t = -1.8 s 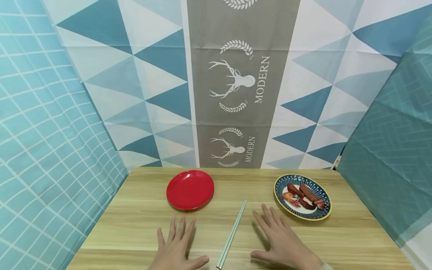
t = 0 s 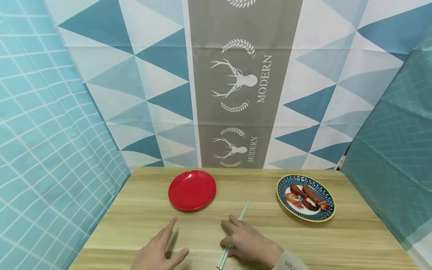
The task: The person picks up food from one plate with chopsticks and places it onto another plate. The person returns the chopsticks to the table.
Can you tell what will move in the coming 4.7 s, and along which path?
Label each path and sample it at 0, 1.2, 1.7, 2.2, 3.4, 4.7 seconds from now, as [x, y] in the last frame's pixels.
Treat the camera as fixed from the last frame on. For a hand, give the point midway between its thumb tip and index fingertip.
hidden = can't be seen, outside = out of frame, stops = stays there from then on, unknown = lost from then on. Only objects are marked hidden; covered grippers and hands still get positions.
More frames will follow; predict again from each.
pale green chopsticks: [234, 235] [233, 235] [231, 234] [231, 222] [254, 217] [258, 217]
left hand: [178, 235] [175, 237] [172, 239] [174, 240] [181, 221] [177, 209]
right hand: [219, 254] [218, 251] [215, 247] [223, 226] [244, 214] [250, 216]

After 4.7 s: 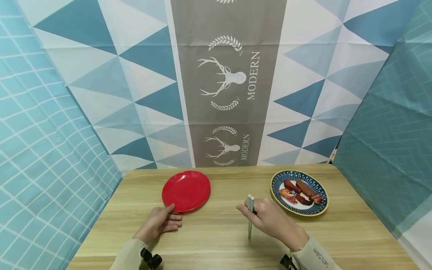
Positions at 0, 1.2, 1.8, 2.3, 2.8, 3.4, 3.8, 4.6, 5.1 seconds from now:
pale green chopsticks: [250, 216] [251, 216] [252, 217] [256, 218] [262, 216] [270, 212] [286, 207] [309, 202] [319, 203]
right hand: [243, 215] [245, 216] [245, 218] [248, 220] [251, 217] [260, 214] [272, 209] [299, 202] [312, 202]

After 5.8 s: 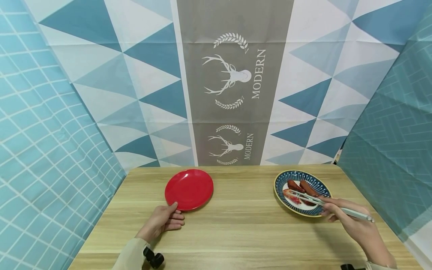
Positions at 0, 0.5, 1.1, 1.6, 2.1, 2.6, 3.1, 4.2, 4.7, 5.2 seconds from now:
orange shrimp: [291, 195] [291, 195] [291, 195] [291, 195] [291, 195] [290, 193] [289, 189] [290, 186] [290, 186] [285, 184]

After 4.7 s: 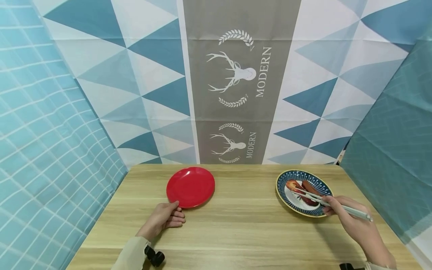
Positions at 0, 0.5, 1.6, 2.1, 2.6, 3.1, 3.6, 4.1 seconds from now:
pale green chopsticks: [332, 204] [328, 202] [317, 195] [313, 193] [307, 192] [301, 189] [296, 186] [287, 184]
orange shrimp: [293, 186] [289, 184] [277, 183] [273, 184] [269, 183] [265, 182] [260, 181] [254, 179]
right hand: [324, 200] [320, 199] [310, 198] [305, 195] [300, 195] [295, 192] [290, 191] [282, 188]

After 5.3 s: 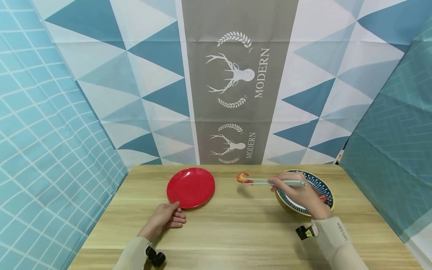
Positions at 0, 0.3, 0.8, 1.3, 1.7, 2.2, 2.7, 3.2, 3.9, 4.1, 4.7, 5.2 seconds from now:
pale green chopsticks: [274, 183] [270, 182] [259, 184] [250, 187] [244, 186] [241, 186] [238, 187] [234, 188] [228, 188] [226, 187] [225, 186] [222, 186]
orange shrimp: [243, 178] [238, 178] [229, 181] [222, 184] [218, 185] [217, 185] [213, 188] [209, 188] [205, 187] [204, 186] [202, 185] [199, 185]
right hand: [268, 185] [263, 185] [251, 186] [242, 190] [237, 190] [235, 189] [231, 190] [226, 192] [220, 191] [219, 190] [217, 190] [214, 191]

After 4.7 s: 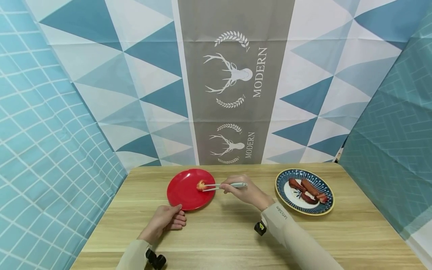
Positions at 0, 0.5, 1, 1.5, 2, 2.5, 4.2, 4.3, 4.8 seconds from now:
pale green chopsticks: [224, 187] [222, 187] [222, 187] [221, 188] [222, 187] [228, 186] [273, 185] [278, 185] [301, 182]
right hand: [217, 191] [214, 191] [214, 192] [213, 192] [215, 190] [222, 189] [267, 187] [271, 187] [295, 182]

